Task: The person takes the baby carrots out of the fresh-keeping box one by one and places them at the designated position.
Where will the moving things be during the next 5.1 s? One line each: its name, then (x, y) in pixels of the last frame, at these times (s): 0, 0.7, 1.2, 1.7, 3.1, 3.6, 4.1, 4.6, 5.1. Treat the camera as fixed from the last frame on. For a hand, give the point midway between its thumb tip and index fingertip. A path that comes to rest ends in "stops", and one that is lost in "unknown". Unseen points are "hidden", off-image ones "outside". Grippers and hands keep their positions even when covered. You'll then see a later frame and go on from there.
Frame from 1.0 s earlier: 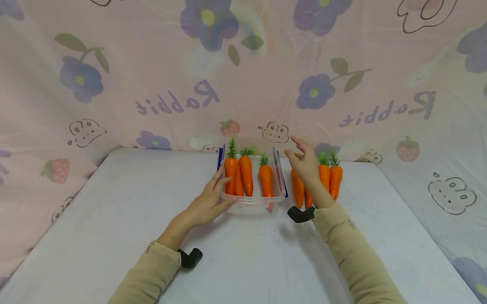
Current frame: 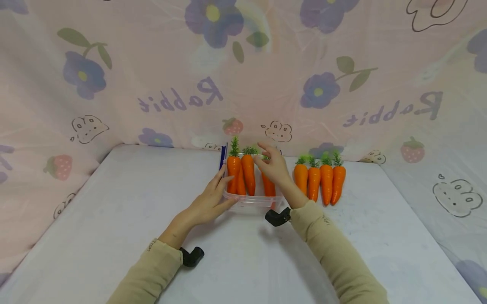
orange toy carrot with green leaves: (248, 172) (248, 172) (248, 172) (248, 172) (254, 166) (265, 156) (285, 152) (308, 157) (331, 166)
right hand: (257, 150) (246, 165) (243, 175) (243, 175) (254, 162) (264, 152) (285, 149) (308, 153) (334, 162)

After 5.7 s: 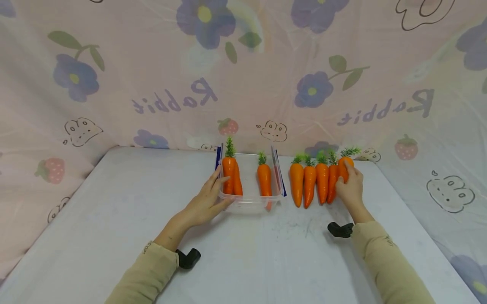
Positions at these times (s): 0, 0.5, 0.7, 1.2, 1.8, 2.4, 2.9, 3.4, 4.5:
orange toy carrot with green leaves: (345, 171) (347, 180) (345, 181) (346, 184) (349, 187) stops
right hand: (349, 169) (350, 177) (349, 179) (348, 177) (329, 159) (301, 147) (279, 144) (256, 144) (228, 157)

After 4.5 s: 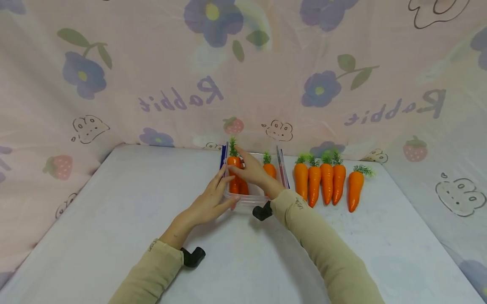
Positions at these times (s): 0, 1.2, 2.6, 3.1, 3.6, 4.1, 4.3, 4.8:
orange toy carrot with green leaves: (234, 172) (241, 170) (284, 162) (302, 164) (318, 168) (334, 173) (340, 175) (353, 181)
right hand: (233, 156) (239, 156) (281, 143) (299, 146) (317, 151) (335, 157) (341, 158) (360, 164)

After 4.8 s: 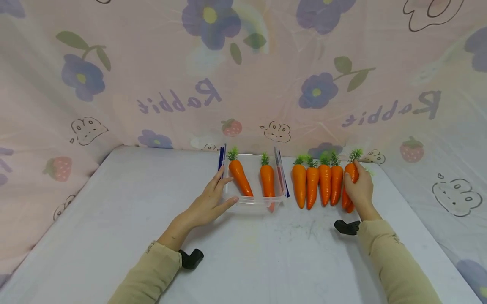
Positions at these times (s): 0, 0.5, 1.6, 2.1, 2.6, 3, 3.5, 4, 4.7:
orange toy carrot with green leaves: (350, 182) (360, 179) (361, 187) (364, 191) stops
right hand: (357, 165) (370, 166) (372, 176) (368, 169) (350, 156) (332, 151) (308, 145) (286, 141) (260, 153)

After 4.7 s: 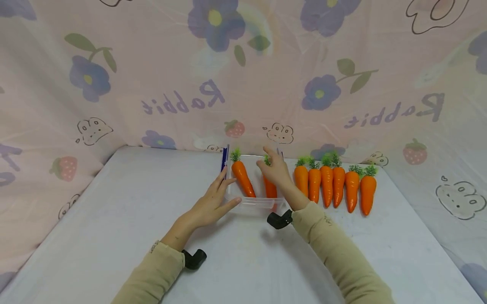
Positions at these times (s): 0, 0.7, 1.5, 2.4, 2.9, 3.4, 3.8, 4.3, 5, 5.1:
orange toy carrot with green leaves: (269, 185) (265, 180) (262, 181) (267, 163) (292, 160) (313, 165) (325, 169) (342, 175) (366, 181) (368, 182)
right hand: (263, 154) (260, 169) (255, 177) (264, 153) (288, 149) (311, 153) (324, 157) (344, 164) (373, 175) (375, 176)

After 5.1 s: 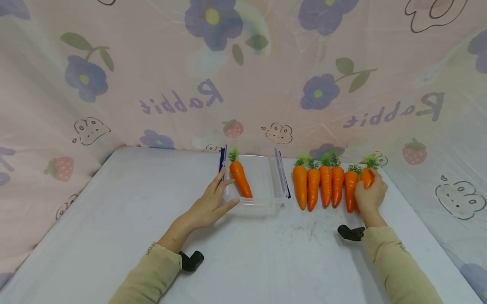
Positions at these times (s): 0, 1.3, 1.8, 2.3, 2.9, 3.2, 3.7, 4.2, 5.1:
orange toy carrot with green leaves: (367, 182) (376, 198) stops
right hand: (374, 176) (387, 186) (376, 177) (353, 165) (322, 164) (310, 164) (290, 156) (274, 152) (245, 163)

